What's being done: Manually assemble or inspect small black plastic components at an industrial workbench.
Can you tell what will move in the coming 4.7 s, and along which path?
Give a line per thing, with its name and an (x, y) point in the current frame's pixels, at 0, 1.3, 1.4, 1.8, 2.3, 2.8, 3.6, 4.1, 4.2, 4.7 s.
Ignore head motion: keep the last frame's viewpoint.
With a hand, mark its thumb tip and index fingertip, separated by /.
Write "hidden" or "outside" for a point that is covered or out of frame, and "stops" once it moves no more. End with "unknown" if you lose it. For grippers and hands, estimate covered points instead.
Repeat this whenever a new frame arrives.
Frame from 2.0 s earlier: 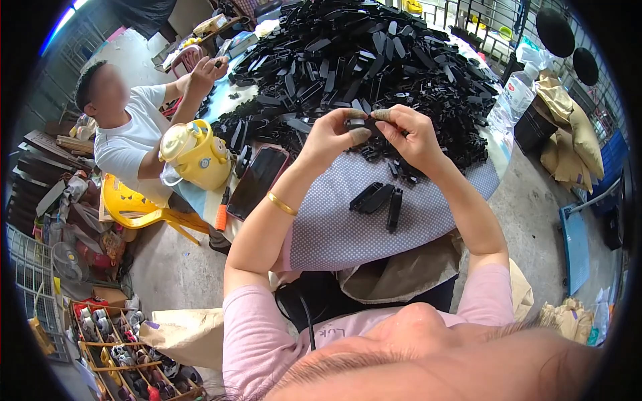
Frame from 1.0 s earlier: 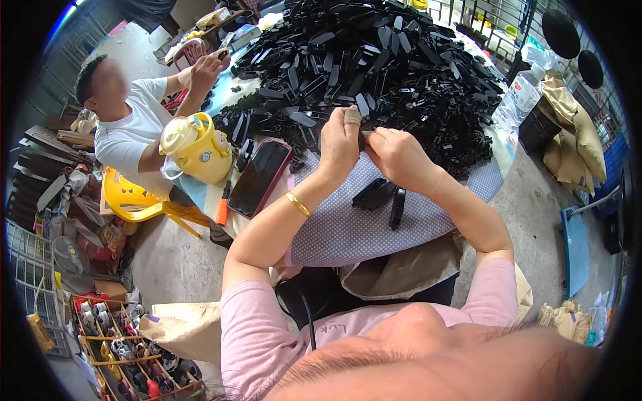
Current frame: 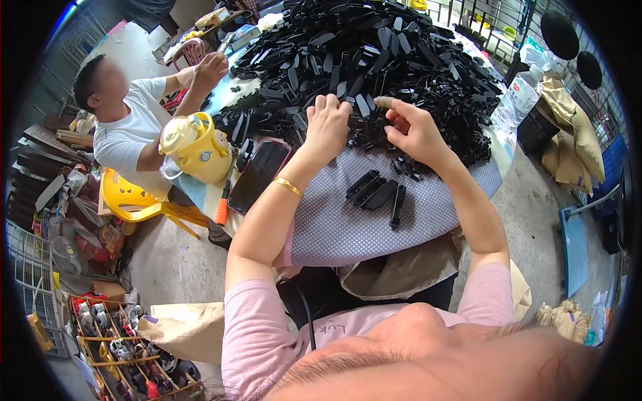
oblong black plastic piece: hidden (369, 132) (369, 132) (369, 135) (365, 140) (364, 157) (361, 184) stops
oblong black plastic piece: hidden hidden hidden hidden hidden hidden (359, 116) (366, 122) stops
left hand: (340, 128)/(346, 111) (360, 117)/(367, 114) (361, 117)/(367, 114) (362, 120)/(358, 119) (360, 120)/(352, 117) (382, 165)/(374, 165) (349, 104)/(360, 100) (357, 108)/(370, 110) (362, 109)/(374, 112) (367, 113)/(375, 112)
right hand: (388, 129)/(381, 112) (379, 128)/(378, 118) (378, 130)/(377, 121) (378, 135)/(376, 126) (372, 152)/(375, 146) (396, 167)/(402, 157) (391, 117)/(385, 108) (382, 126)/(380, 115) (384, 124)/(382, 114) (384, 123)/(387, 116)

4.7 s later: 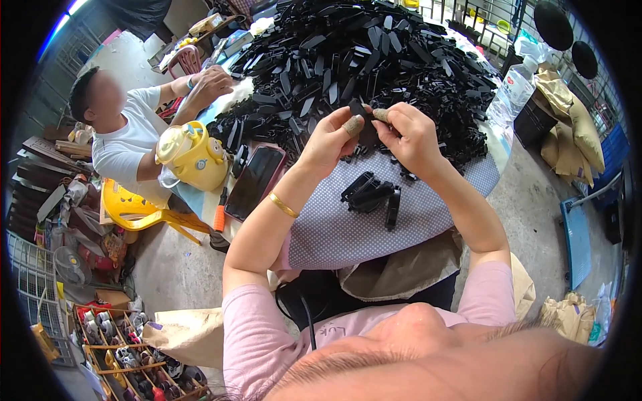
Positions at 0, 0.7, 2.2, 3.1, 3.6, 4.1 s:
oblong black plastic piece: (361, 122) (359, 127) (378, 215) stops
left hand: (359, 115)/(367, 113) (359, 116)/(363, 118) (315, 133)/(310, 126) (348, 114)/(358, 112) (352, 115)/(361, 121) (359, 120)/(351, 123)
right hand: (376, 123)/(378, 117) (373, 133)/(372, 123) (370, 134)/(374, 129) (368, 132)/(363, 120) (375, 137)/(367, 127) (370, 145)/(376, 140)

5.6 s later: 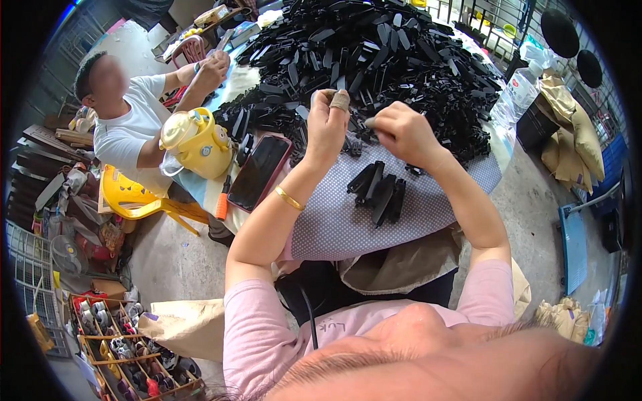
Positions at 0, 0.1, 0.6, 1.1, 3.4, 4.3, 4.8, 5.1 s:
oblong black plastic piece: (334, 102) (337, 105) (386, 197) (386, 197) hidden hidden hidden hidden
oblong black plastic piece: hidden hidden hidden (350, 119) (364, 173) hidden hidden hidden
small bunch of black plastic pieces: (378, 191) (378, 191) (378, 191) (378, 191) (374, 209) hidden hidden hidden
left hand: (340, 94)/(340, 102) (348, 101)/(349, 108) (347, 149)/(360, 138) (357, 134)/(348, 116) (361, 185)/(361, 171) (360, 255)/(362, 241) unknown
right hand: (380, 129)/(372, 122) (371, 140)/(362, 136) (371, 142)/(368, 135) (377, 120)/(374, 113) (372, 227)/(373, 194) (402, 269)/(404, 262) (341, 204)/(337, 193) (342, 195)/(337, 186)

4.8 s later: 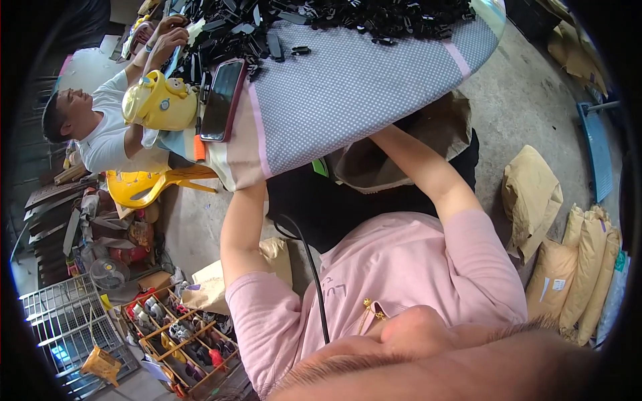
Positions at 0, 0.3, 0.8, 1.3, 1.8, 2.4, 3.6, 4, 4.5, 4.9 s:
orange bag with brown straps: hidden hidden hidden hidden hidden hidden (325, 215) (381, 226) (467, 163) (212, 60)
right hand: (333, 108)/(327, 98) (330, 97)/(323, 91) (341, 114)/(334, 104) (325, 114)/(321, 104) (327, 113)/(324, 101) (324, 127)/(322, 114) (327, 223)/(335, 219) (475, 107)/(416, 178) unknown

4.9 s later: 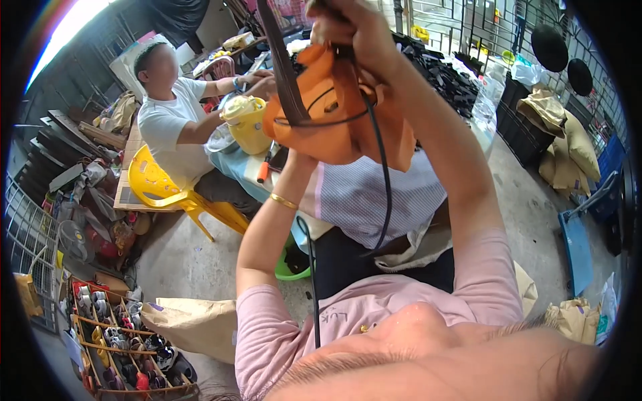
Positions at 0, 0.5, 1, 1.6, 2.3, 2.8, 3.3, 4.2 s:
orange bag with brown straps: (339, 112) (330, 173) (336, 176) (354, 158) (356, 160) (361, 164) (363, 164) (374, 158)
left hand: (315, 111)/(324, 93) (301, 129)/(311, 120) (276, 145)/(284, 143) (342, 139)/(352, 109) (379, 125)/(388, 115) (371, 129)/(380, 123) (369, 133)/(373, 127) (383, 125)/(387, 125)
right hand: outside/(305, 13) (320, 94)/(301, 111) (409, 80)/(382, 87) (460, 82)/(442, 70) (437, 152)/(428, 139) (455, 144)/(448, 134) (469, 139)/(462, 124) (475, 129)/(469, 114)

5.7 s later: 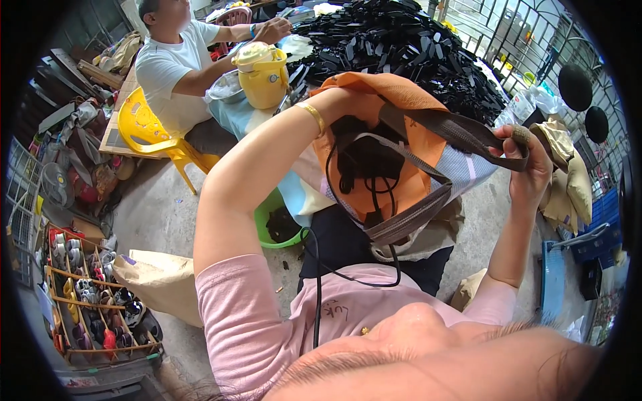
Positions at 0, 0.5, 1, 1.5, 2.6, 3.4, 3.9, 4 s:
orange bag with brown straps: (381, 145) (376, 151) (366, 149) (362, 151) (362, 148) (366, 145) (367, 153) (363, 149)
left hand: (368, 130)/(376, 119) (365, 133)/(367, 122) (357, 125)/(370, 109) (358, 126)/(364, 107) (360, 124)/(367, 105) (327, 187)/(336, 163) (368, 163)/(375, 133) (362, 178)/(369, 148)
right hand: (506, 144)/(503, 127) (502, 155)/(500, 140) (488, 149)/(490, 132) (491, 148)/(495, 127) (490, 147)/(497, 126) (415, 160)/(417, 113) (359, 216)/(352, 196) (372, 221)/(363, 203)

